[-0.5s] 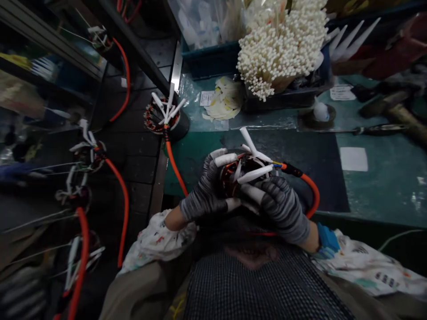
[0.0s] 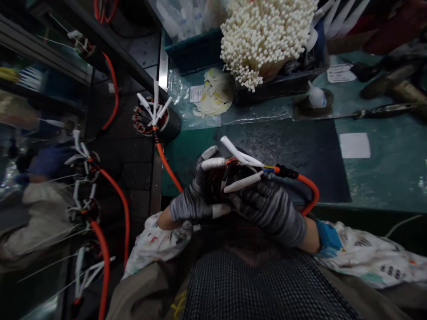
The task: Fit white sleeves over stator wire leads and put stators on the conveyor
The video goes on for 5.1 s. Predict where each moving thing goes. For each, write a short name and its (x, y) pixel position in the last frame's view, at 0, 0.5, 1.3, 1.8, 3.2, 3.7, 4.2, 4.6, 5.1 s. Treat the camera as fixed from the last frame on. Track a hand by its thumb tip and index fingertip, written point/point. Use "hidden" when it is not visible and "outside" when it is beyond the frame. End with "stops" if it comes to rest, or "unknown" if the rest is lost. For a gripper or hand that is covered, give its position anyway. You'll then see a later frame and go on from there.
stator with orange cable and white sleeves: (230, 180) (229, 179) (241, 183) (253, 174) (214, 157) (214, 158) (218, 155) stops
white cable tie: hidden hidden hidden hidden hidden (286, 56) (241, 174) (237, 188) (229, 178)
left hand: (233, 214)/(226, 164) (236, 207)/(216, 164) (254, 213)/(226, 172) (261, 196)/(244, 162) (221, 173)/(224, 169) (211, 180)/(222, 169) (236, 170)/(224, 167) (233, 172)/(225, 167) (232, 171)/(226, 168)
right hand: (237, 199)/(223, 196) (251, 191)/(235, 182) (252, 194)/(242, 173) (276, 188)/(257, 170) (236, 136)/(225, 137) (268, 70)/(274, 66) (276, 143)/(291, 138) (276, 196)/(260, 204) unknown

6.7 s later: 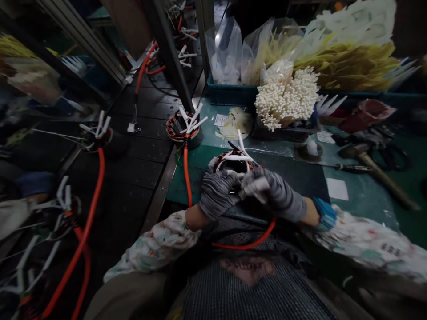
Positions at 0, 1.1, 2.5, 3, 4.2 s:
stator with orange cable and white sleeves: (235, 173) (234, 172) (229, 173) stops
white cable tie: hidden (273, 121) (240, 198) (237, 186) (242, 171)
left hand: (247, 186)/(242, 181) (234, 194)/(229, 187) (235, 194)/(231, 187) (233, 194)/(229, 188) (231, 196)/(231, 191)
right hand: (240, 188)/(239, 193) (259, 131)/(262, 124) (250, 210)/(242, 203) (235, 177)/(228, 179) (253, 157)/(245, 154)

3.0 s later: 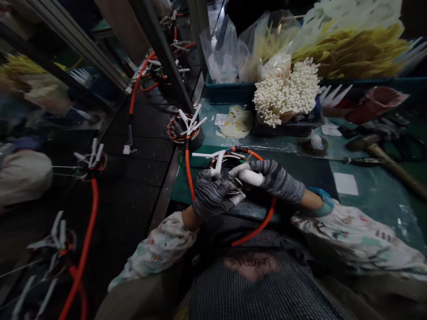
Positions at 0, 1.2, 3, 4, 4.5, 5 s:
stator with orange cable and white sleeves: (228, 173) (228, 170) (238, 196) (267, 171) (258, 170) (256, 170)
white cable tie: hidden hidden (256, 230) (284, 207) (259, 212) (239, 213)
white cable tie: (239, 184) (243, 169) hidden hidden (285, 190) (271, 205)
small white glue bottle: (316, 141) (316, 141) (266, 215) (287, 182) (339, 153) (326, 139)
left hand: (236, 192)/(232, 187) (233, 194)/(234, 190) (242, 201)/(240, 181) (284, 154)/(273, 150) (266, 169)/(262, 153) (264, 185)/(261, 152)
right hand: (236, 176)/(229, 178) (253, 154)/(245, 152) (258, 215)/(253, 209) (278, 182)/(282, 179) (331, 156)/(330, 142) (300, 182)/(291, 180)

